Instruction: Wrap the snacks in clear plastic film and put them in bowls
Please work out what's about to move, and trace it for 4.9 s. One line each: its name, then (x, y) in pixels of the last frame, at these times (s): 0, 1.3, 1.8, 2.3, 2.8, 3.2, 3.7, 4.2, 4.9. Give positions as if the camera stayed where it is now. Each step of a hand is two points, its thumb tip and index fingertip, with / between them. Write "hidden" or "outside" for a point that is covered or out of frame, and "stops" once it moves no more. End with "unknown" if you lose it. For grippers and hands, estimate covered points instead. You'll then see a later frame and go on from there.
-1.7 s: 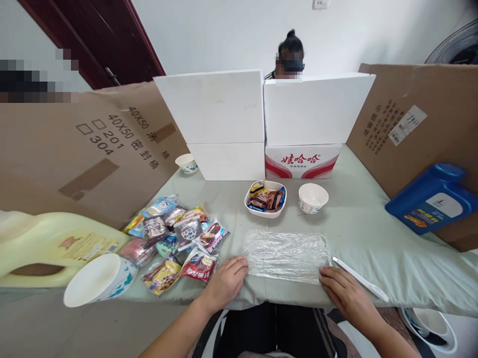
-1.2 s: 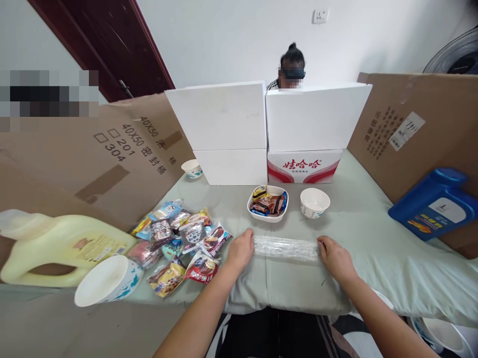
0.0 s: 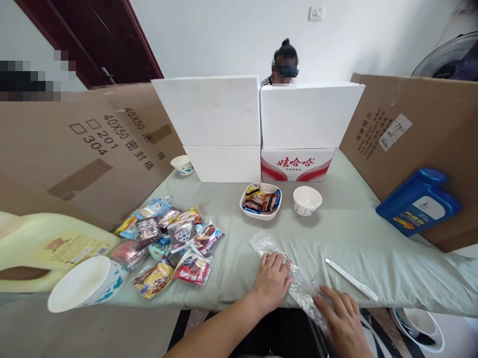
clear plastic film sheet: (293, 278) (284, 262) (290, 260) (293, 259) (292, 268) (294, 268) (291, 254) (291, 253) (290, 259)
left hand: (291, 277)/(291, 264) (279, 280)/(287, 271) (287, 263)/(290, 252) (288, 263)/(294, 251) (288, 269)/(294, 261) (287, 270)/(294, 264) (274, 265)/(292, 253) (276, 262)/(287, 261) (264, 246)/(269, 242)
right hand: (329, 312)/(313, 298) (286, 244)/(287, 234) (292, 244)/(292, 237) (292, 301)/(285, 276) (304, 293)/(294, 283) (300, 289)/(296, 292) (296, 245)/(296, 249) (293, 250)/(292, 239) (301, 256)/(291, 255)

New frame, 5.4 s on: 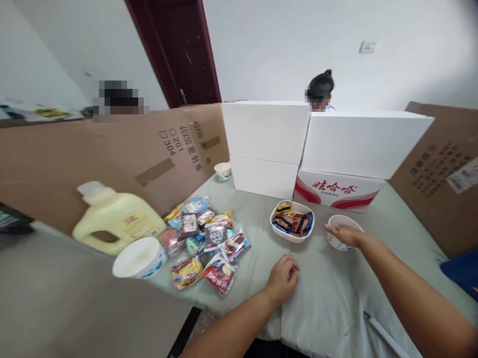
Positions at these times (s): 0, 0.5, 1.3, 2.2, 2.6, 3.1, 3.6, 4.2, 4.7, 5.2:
small white paper bowl: (356, 233) (368, 234) (391, 227) stops
white utility knife: (385, 336) (385, 336) (395, 342) hidden hidden (403, 335) stops
clear plastic film sheet: hidden hidden (287, 272) (299, 289) (301, 290) (297, 288) (294, 315) (282, 310) (286, 301) (295, 301)
white snack packet: (216, 233) (216, 233) (297, 284) (299, 288) (301, 290) (303, 291) (298, 296) (294, 273) (290, 213) (290, 213)
left hand: (292, 275)/(299, 272) (286, 269)/(292, 262) (308, 301)/(312, 281) (291, 291)/(294, 273) (295, 301)/(300, 300) (285, 282)/(290, 270) (283, 354)/(283, 352) (288, 283)/(292, 261) (307, 264)/(311, 255) (259, 299)/(264, 287)

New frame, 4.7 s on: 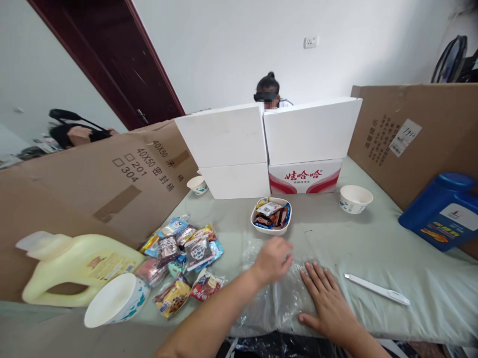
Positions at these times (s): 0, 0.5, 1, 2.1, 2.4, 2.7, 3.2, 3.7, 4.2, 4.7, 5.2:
clear plastic film sheet: (276, 293) (282, 290) (284, 290) (285, 283) (286, 284) (285, 283) (287, 282) (288, 276) (287, 280) (291, 280) (293, 276)
left hand: (288, 253)/(290, 243) (246, 300)/(251, 286) (240, 317)/(242, 321) (252, 257)/(251, 256) (251, 255)/(251, 256) (253, 254)/(253, 256) (266, 264)/(268, 254) unknown
right hand: (300, 317)/(300, 272) (330, 349)/(321, 299) (330, 331)/(323, 335) (322, 278)/(320, 263) (324, 277)/(320, 264) (325, 278)/(318, 265) (326, 280)/(318, 265) (305, 272)/(300, 257) (321, 323)/(311, 290) (339, 307)/(331, 303) (329, 271)/(330, 275)

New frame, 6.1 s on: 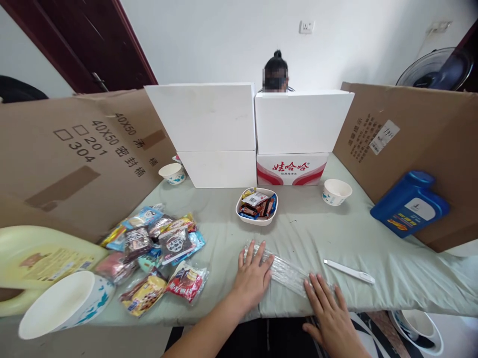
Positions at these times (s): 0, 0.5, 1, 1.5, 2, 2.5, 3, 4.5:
clear plastic film sheet: (287, 274) (295, 293) (289, 271) (288, 273) (287, 271) (289, 277) (286, 275) (284, 260)
left hand: (270, 271)/(275, 256) (287, 293)/(297, 282) (268, 298)/(283, 279) (278, 262)/(282, 262) (276, 266)/(284, 252) (285, 274)/(290, 265) (285, 275)/(289, 257) (280, 273)/(285, 263)

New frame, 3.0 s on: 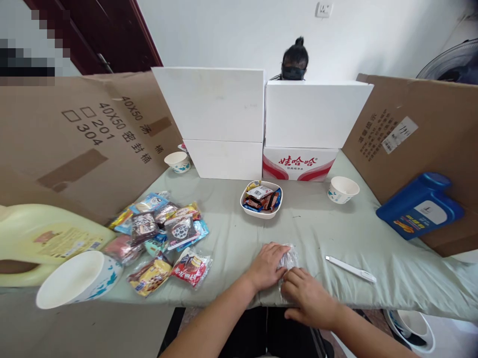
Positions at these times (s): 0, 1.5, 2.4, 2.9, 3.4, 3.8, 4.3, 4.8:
white utility knife: (351, 268) (351, 268) (351, 268) hidden hidden hidden (323, 278) (353, 275)
clear plastic film sheet: (288, 267) (286, 253) hidden hidden hidden hidden hidden hidden
brown snack packet with red ends: (180, 231) (180, 231) (180, 231) (180, 231) (182, 232) (281, 269) (276, 266) (284, 269)
clear plastic film sheet: hidden hidden hidden (176, 232) (181, 233) (281, 270) (277, 266) (284, 269)
left hand: (286, 268)/(291, 251) (282, 266)/(287, 256) (276, 261)/(281, 256) (253, 248)/(258, 239) (184, 236)/(188, 217) (264, 264)/(271, 265) (266, 279)/(270, 271) (277, 264)/(276, 256)
right hand: (284, 307)/(282, 293) (292, 245)/(286, 240) (327, 190)/(334, 197) unknown

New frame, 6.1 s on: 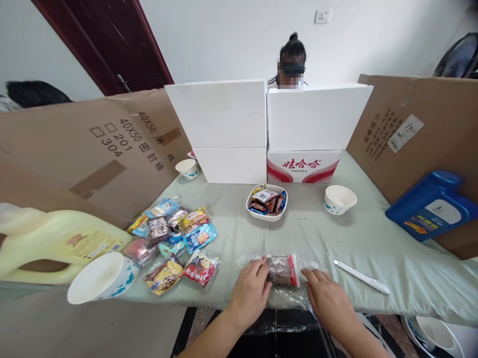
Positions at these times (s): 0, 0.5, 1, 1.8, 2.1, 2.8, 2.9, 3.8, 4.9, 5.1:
brown snack packet with red ends: (280, 270) (281, 269) (278, 242) (274, 204) stops
clear plastic film sheet: (283, 288) (283, 278) (269, 271) (276, 275) (281, 271) (287, 253) (287, 253) (286, 251) (293, 261) (292, 258)
left hand: (266, 282)/(272, 273) (284, 285)/(287, 255) unknown
right hand: (309, 280)/(301, 275) (298, 272)/(293, 256) (295, 273)/(292, 259) (296, 271)/(297, 252) (323, 314)/(314, 284) (324, 256)/(325, 247) (322, 252)/(326, 242) (293, 251)/(299, 232) (333, 272)/(329, 273) (327, 257)/(327, 258)

